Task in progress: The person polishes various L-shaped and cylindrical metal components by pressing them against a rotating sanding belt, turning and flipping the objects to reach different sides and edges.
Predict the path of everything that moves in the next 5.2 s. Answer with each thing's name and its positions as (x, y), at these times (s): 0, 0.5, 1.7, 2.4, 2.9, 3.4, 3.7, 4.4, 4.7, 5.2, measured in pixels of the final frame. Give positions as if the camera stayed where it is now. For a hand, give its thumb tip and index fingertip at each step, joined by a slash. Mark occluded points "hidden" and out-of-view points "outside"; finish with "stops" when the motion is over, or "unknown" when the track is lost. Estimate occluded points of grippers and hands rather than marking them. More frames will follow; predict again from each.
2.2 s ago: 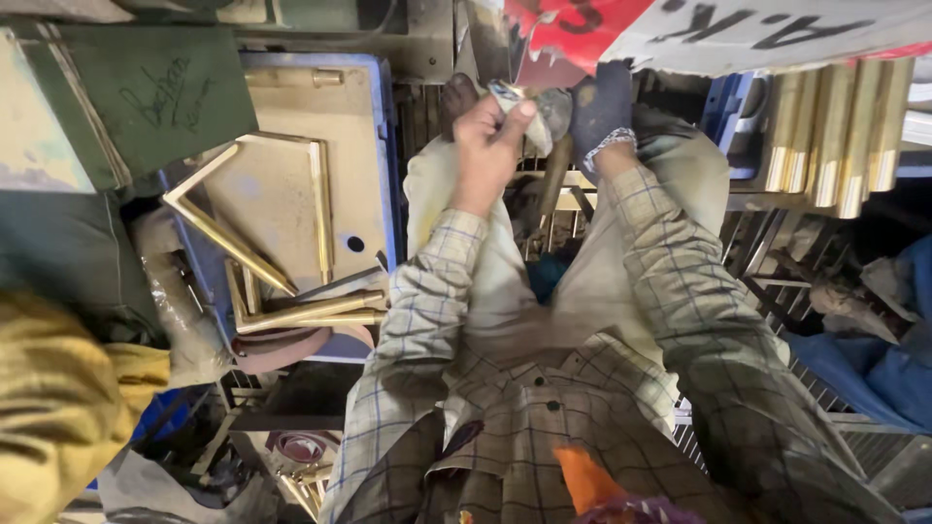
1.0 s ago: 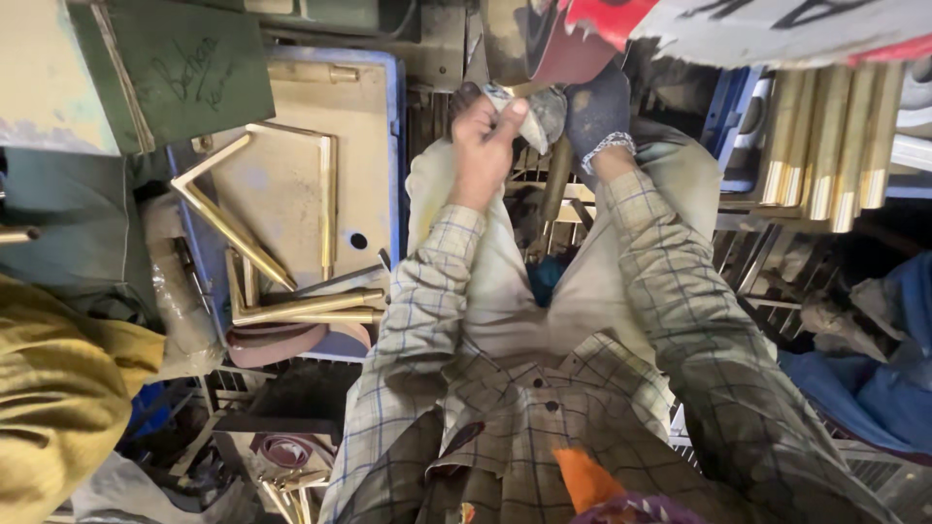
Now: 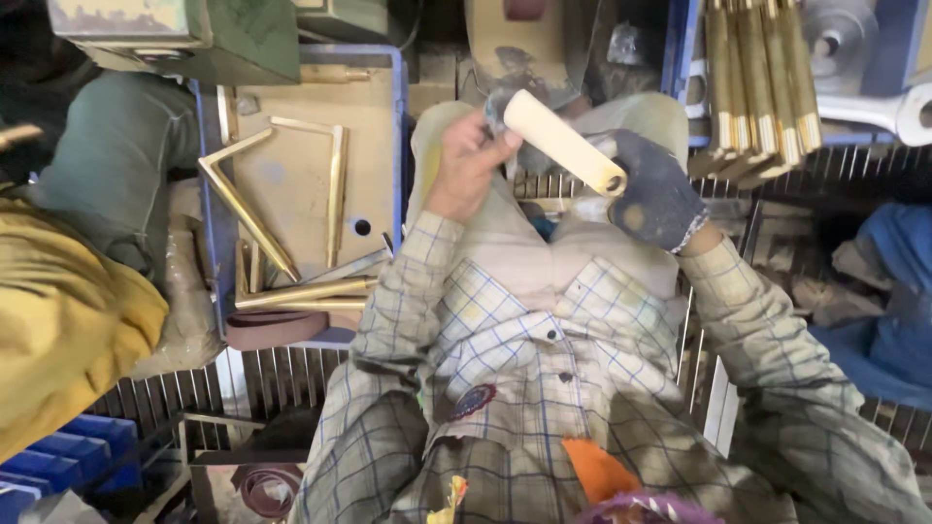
L-shaped brass handle: (575, 151) (653, 125) (542, 132) (516, 21) (507, 8) (488, 2) (509, 1) (521, 10) (491, 6) (505, 22)
grey rag: (499, 111) (551, 144) (502, 104) (485, 39) (482, 36) (480, 38) (468, 31) (479, 32) (479, 33) (487, 47)
left hand: (520, 133)/(525, 111) (551, 155)/(549, 113) (519, 124)/(512, 99) (513, 67)/(509, 64) (500, 57)/(503, 58) (487, 51)/(486, 50) (502, 54)/(493, 51) (507, 50)/(510, 55) (490, 51)/(489, 53) (497, 62)/(495, 65)
right hand: (585, 195)/(588, 155) (601, 233)/(616, 148) (579, 176)/(598, 123) (564, 24)/(568, 9) outside outside outside (558, 9)/(566, 7) (533, 9)/(542, 11) (547, 39)/(561, 41)

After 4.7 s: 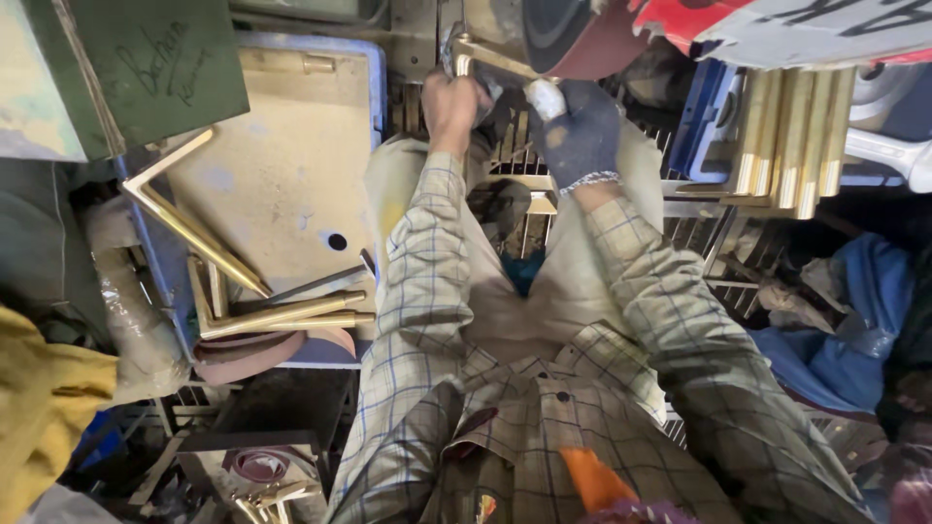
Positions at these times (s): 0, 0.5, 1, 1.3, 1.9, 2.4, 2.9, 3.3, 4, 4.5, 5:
L-shaped brass handle: (484, 57) (498, 46) (591, 170) (556, 195) (567, 186) (645, 176) (628, 159) (623, 122) (617, 113) (587, 94) (563, 89)
grey rag: (466, 70) (476, 90) (527, 250) (471, 262) (574, 341) (528, 273) (525, 204) (522, 139) (519, 115) (500, 103) (483, 93)
left hand: (480, 92)/(478, 92) (487, 108)/(485, 109) (510, 279)/(515, 240) (445, 260)/(459, 243) (608, 381)/(610, 329) (497, 289)/(517, 255) (507, 200)/(519, 176) (513, 121)/(524, 113) (506, 90)/(515, 80) (485, 77)/(492, 71) (470, 72)/(475, 68)
right hand: (538, 92)/(548, 88) (556, 141)/(572, 141) (588, 379)/(568, 293) (547, 414)/(551, 352) (590, 428)/(593, 318) (667, 362)/(638, 283) (639, 270)/(616, 231) (633, 179)/(606, 157) (620, 129)/(596, 116) (595, 93)/(571, 86) (566, 72)/(543, 68)

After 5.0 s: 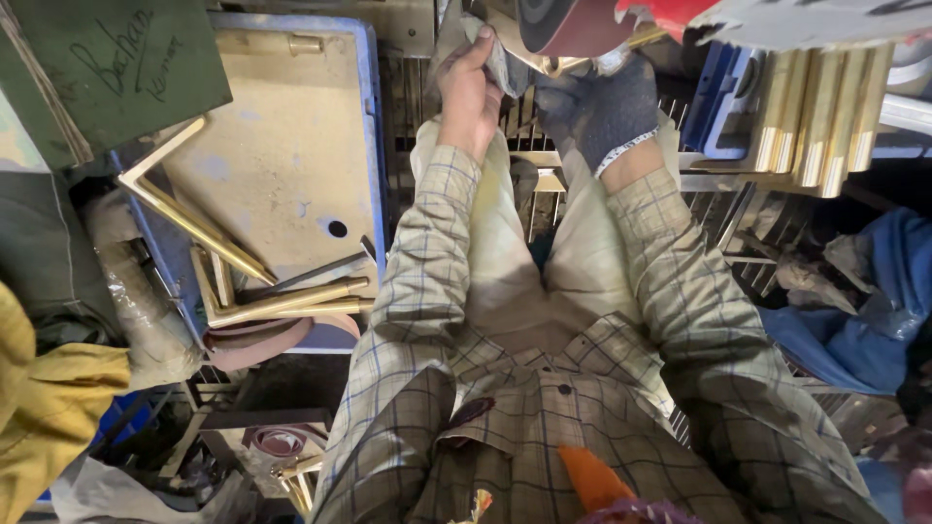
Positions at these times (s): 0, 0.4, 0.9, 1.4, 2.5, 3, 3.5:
L-shaped brass handle: (582, 55) (612, 42) (620, 36) (694, 171) (916, 59) (822, 85) (822, 85)
grey rag: (498, 58) (514, 61) (523, 89) (575, 264) (470, 144) (472, 136) (365, 211)
left hand: (484, 33)/(489, 29) (499, 33)/(505, 31) (515, 64)/(523, 61) (554, 277)/(570, 242) (441, 137)/(453, 110) (447, 135)/(458, 107) (322, 201)/(347, 186)
right hand: (595, 33)/(569, 29) (606, 52)/(579, 49) (639, 113)/(612, 104) (660, 353)/(656, 309) outside (926, 119)/outside (587, 219)/(585, 188)

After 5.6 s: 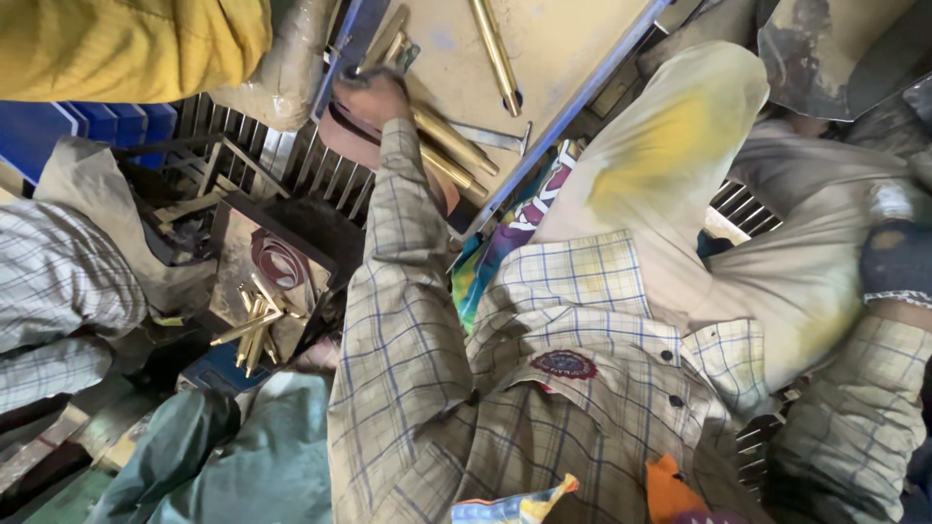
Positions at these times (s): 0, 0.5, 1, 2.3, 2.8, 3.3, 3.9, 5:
L-shaped brass handle: (437, 160) (437, 160) (407, 122) (694, 69) outside outside outside (930, 13)
L-shaped brass handle: (434, 128) outside stops
grey rag: (367, 76) (431, 133) (457, 148) (700, 178) (701, 115) (908, 111) (869, 88) outside
left hand: (364, 74)/(345, 70) (442, 137)/(420, 129) (442, 129)/(438, 148) (737, 188)/(750, 148) (690, 59)/(719, 78) (914, 154)/(924, 126) (856, 127)/(884, 87) outside

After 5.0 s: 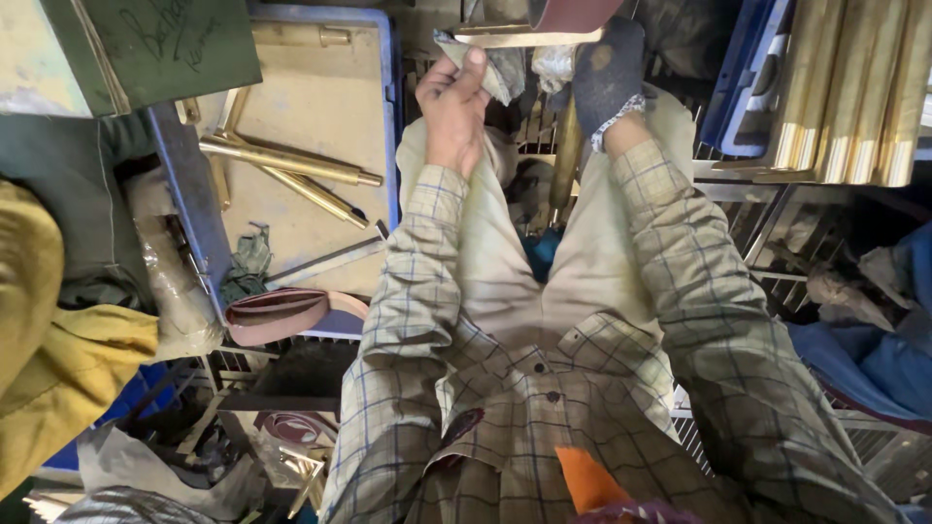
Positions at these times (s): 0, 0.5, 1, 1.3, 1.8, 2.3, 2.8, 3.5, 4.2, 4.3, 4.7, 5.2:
L-shaped brass handle: (550, 39) (566, 42) (588, 46) (602, 48) (604, 46) (547, 39) (591, 33) (624, 119) (565, 306) (578, 312) (607, 297) (638, 322)
grey rag: (492, 67) (509, 70) (526, 70) (536, 71) (535, 68) (496, 63) (525, 53) (558, 122) (482, 290) (486, 303) (520, 327) (541, 336)
left hand: (476, 52)/(483, 43) (495, 54)/(498, 43) (521, 54)/(521, 42) (531, 56)/(530, 41) (531, 52)/(529, 40) (480, 45)/(480, 35) (524, 39)/(522, 30) (542, 112)/(551, 101) (476, 284)/(491, 263) (483, 300)/(502, 279) (486, 345)/(512, 305) (528, 340)/(529, 329)
right hand: (597, 40)/(604, 12) (614, 44)/(623, 15) (642, 58)/(652, 31) (653, 53)/(662, 37) (652, 54)/(661, 38) (597, 42)/(606, 22) (644, 45)/(656, 25) (669, 152)/(662, 119) (572, 320)/(594, 293) (577, 320)/(620, 283) (613, 303)/(663, 233) (610, 299)/(634, 229)

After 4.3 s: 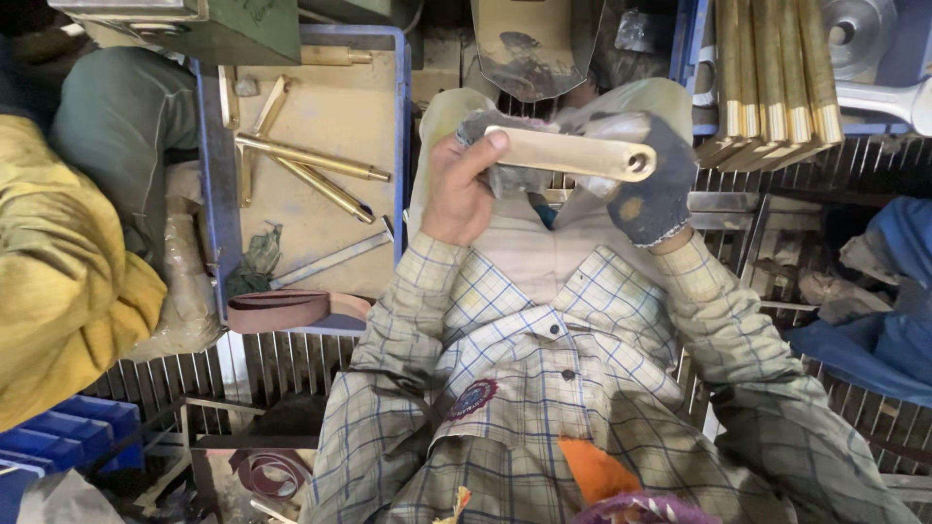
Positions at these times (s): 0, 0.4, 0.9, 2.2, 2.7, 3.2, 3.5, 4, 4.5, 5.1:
L-shaped brass handle: (578, 154) (601, 129) (629, 143) (548, 58) (549, 12) (547, 4) outside outside outside (519, 5)
grey rag: (498, 151) (528, 155) (546, 216) (500, 65) (512, 33) (512, 21) (500, 14) (487, 18) stops
left hand: (496, 142)/(511, 131) (499, 170)/(521, 139) (535, 217)/(535, 214) (527, 93)/(527, 65) (531, 64)/(519, 64) (532, 49)/(526, 47) (526, 42)/(522, 38) (502, 41)/(498, 37) (518, 42)/(514, 41) (508, 47)/(506, 47)
right hand: (577, 165)/(612, 124) (607, 137)/(644, 92) (603, 106)/(618, 63) (597, 90)/(605, 63) (585, 7)/outside outside/(595, 9) (583, 1)/(595, 10) (547, 7)/outside outside (563, 9)/outside

